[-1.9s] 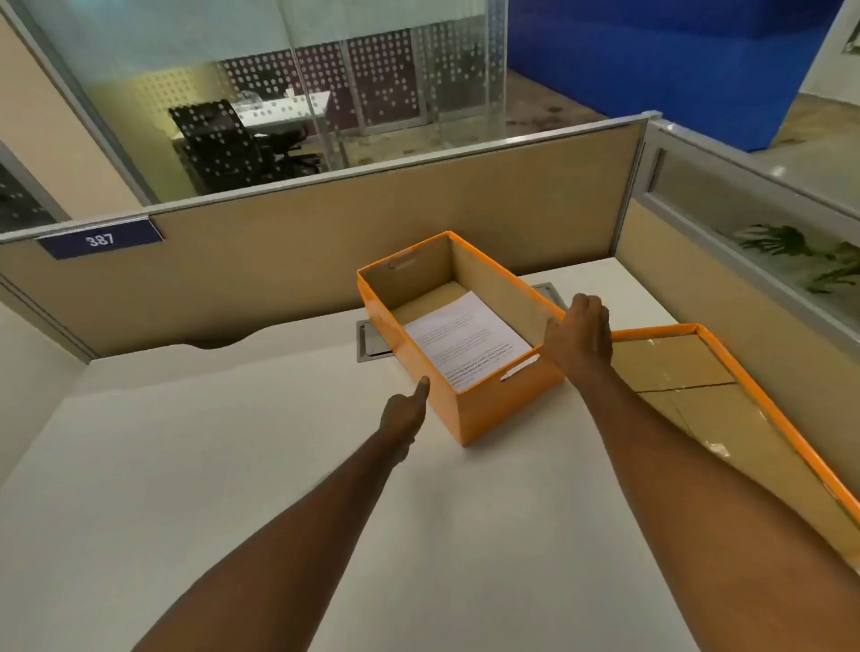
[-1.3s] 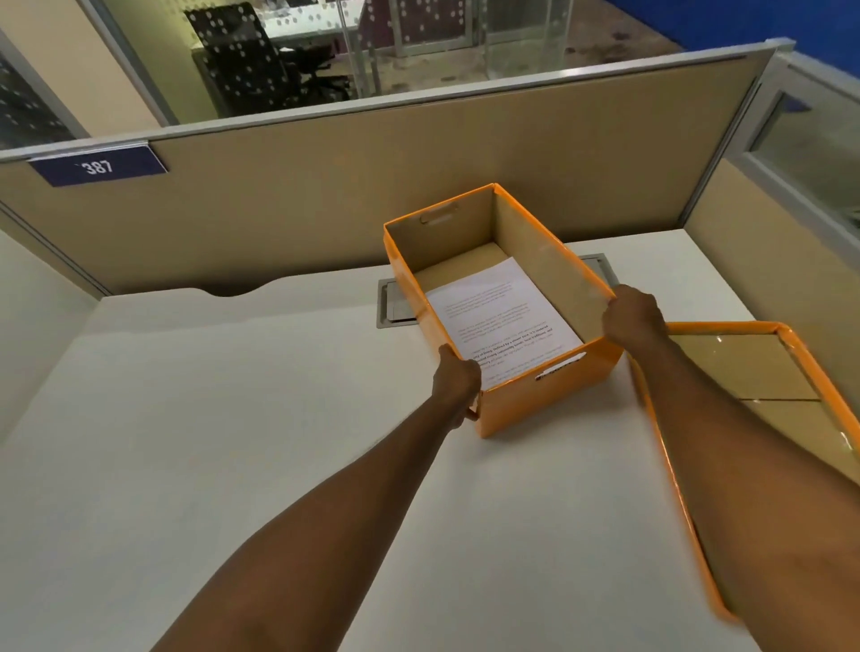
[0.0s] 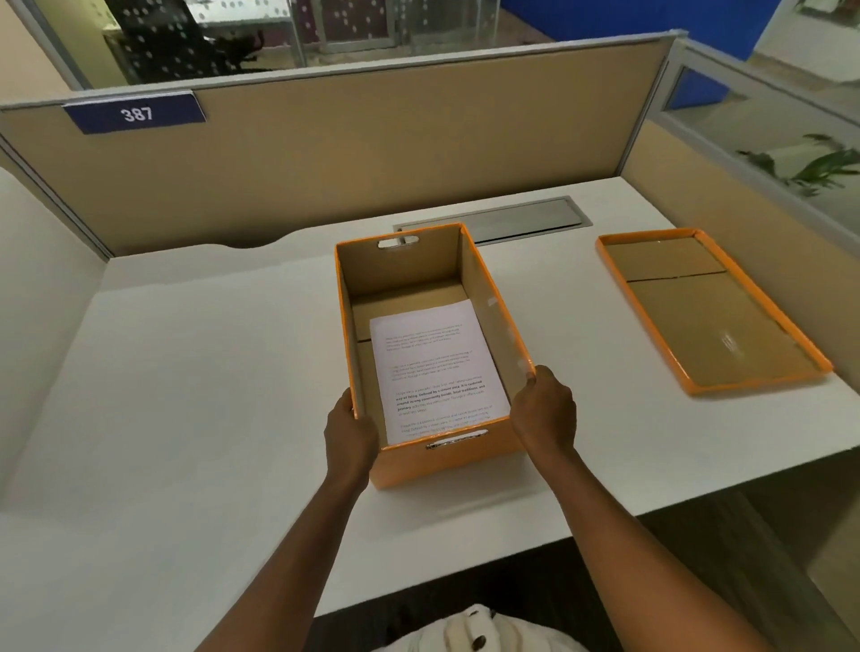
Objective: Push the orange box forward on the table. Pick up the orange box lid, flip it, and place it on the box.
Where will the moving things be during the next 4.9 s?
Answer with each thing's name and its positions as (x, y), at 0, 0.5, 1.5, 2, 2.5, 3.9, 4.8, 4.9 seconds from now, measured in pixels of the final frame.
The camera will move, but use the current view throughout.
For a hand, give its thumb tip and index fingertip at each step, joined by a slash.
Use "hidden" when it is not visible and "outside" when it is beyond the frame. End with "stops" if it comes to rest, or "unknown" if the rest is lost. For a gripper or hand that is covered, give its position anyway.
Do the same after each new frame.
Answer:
orange cardboard box: (429, 356) (433, 360) (452, 365) stops
orange box lid: (705, 307) (705, 307) (705, 307) (705, 307) (694, 313) (671, 324) (685, 151) (640, 127)
printed white paper sheets: (434, 371) (437, 375) (459, 390) stops
left hand: (361, 411)/(377, 394) (360, 415)/(367, 412) (609, 337)/(607, 345) (670, 344)/(674, 356) (687, 343)/(675, 361) (632, 383)/(638, 364) (683, 130)/(656, 174) (719, 83)/(666, 129)
right hand: (536, 379)/(530, 382) (535, 384)/(532, 385) (642, 354)/(646, 360) (750, 334)/(766, 338) (769, 336)/(788, 338) (778, 347)/(772, 359) (849, 125)/(839, 138) (786, 118)/(805, 118)

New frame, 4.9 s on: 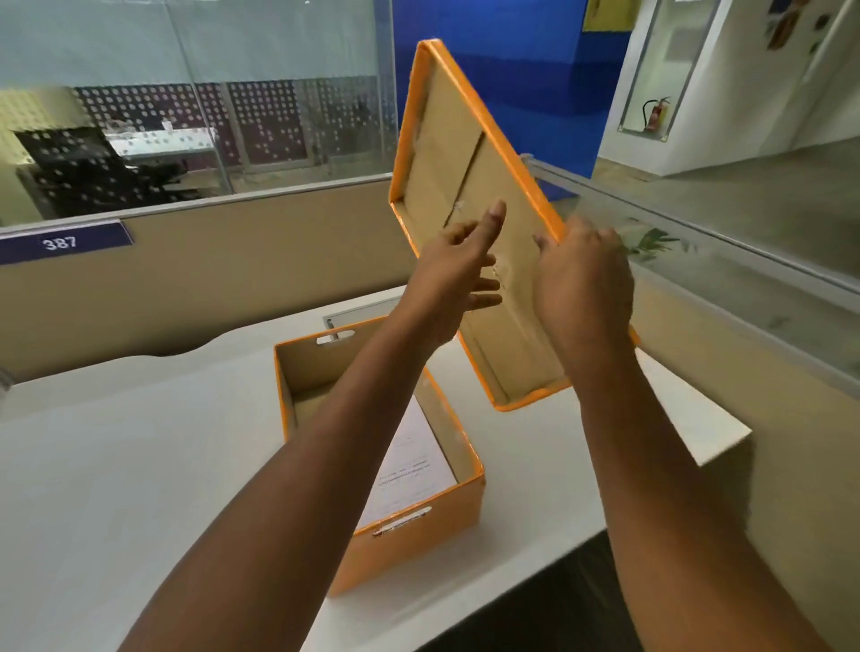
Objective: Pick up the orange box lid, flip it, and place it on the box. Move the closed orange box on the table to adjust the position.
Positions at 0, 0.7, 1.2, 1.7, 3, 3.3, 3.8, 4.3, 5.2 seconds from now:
orange cardboard box: (392, 454) (392, 454) (392, 454) (392, 454) (392, 454) (392, 454) (392, 454) (392, 454) (415, 529)
orange box lid: (490, 229) (374, 302) (376, 381) (369, 405) (363, 411) (368, 417) (371, 421) (371, 425) (375, 409)
left hand: (503, 210)/(493, 233) (356, 317)/(341, 298) (326, 388)/(290, 384) (326, 431)/(281, 412) (324, 427)/(274, 414) (299, 402)/(257, 393) (295, 365)/(272, 354) (299, 369)/(274, 359) (298, 479)/(293, 462)
right hand: (549, 225)/(566, 223) (464, 307)/(489, 296) (463, 393)/(468, 406) (452, 426)/(459, 437) (438, 410)/(461, 400) (425, 379)/(442, 352) (382, 341)/(395, 318) (381, 343)/(394, 321) (458, 409)/(449, 399)

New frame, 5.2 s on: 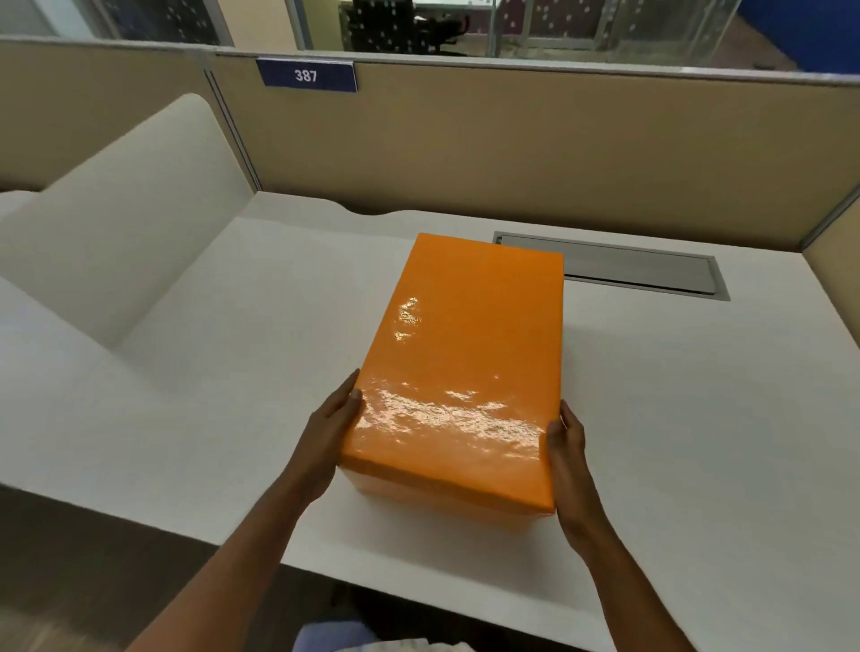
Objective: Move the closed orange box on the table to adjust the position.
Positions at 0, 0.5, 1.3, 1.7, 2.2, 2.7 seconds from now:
orange cardboard box: (443, 503) (386, 433) (252, 297) (225, 288) (218, 274) (213, 269)
orange box lid: (468, 363) (407, 308) (258, 191) (232, 188) (222, 179) (214, 175)
left hand: (358, 388)/(367, 368) (311, 320)/(316, 304) (177, 214)/(182, 213) (155, 210)/(158, 209) (146, 195)/(150, 200) (135, 185)/(139, 191)
right hand: (558, 423)/(561, 400) (475, 354)/(485, 337) (304, 221)/(319, 228) (276, 215)/(290, 222) (266, 209)/(281, 217) (257, 203)/(285, 217)

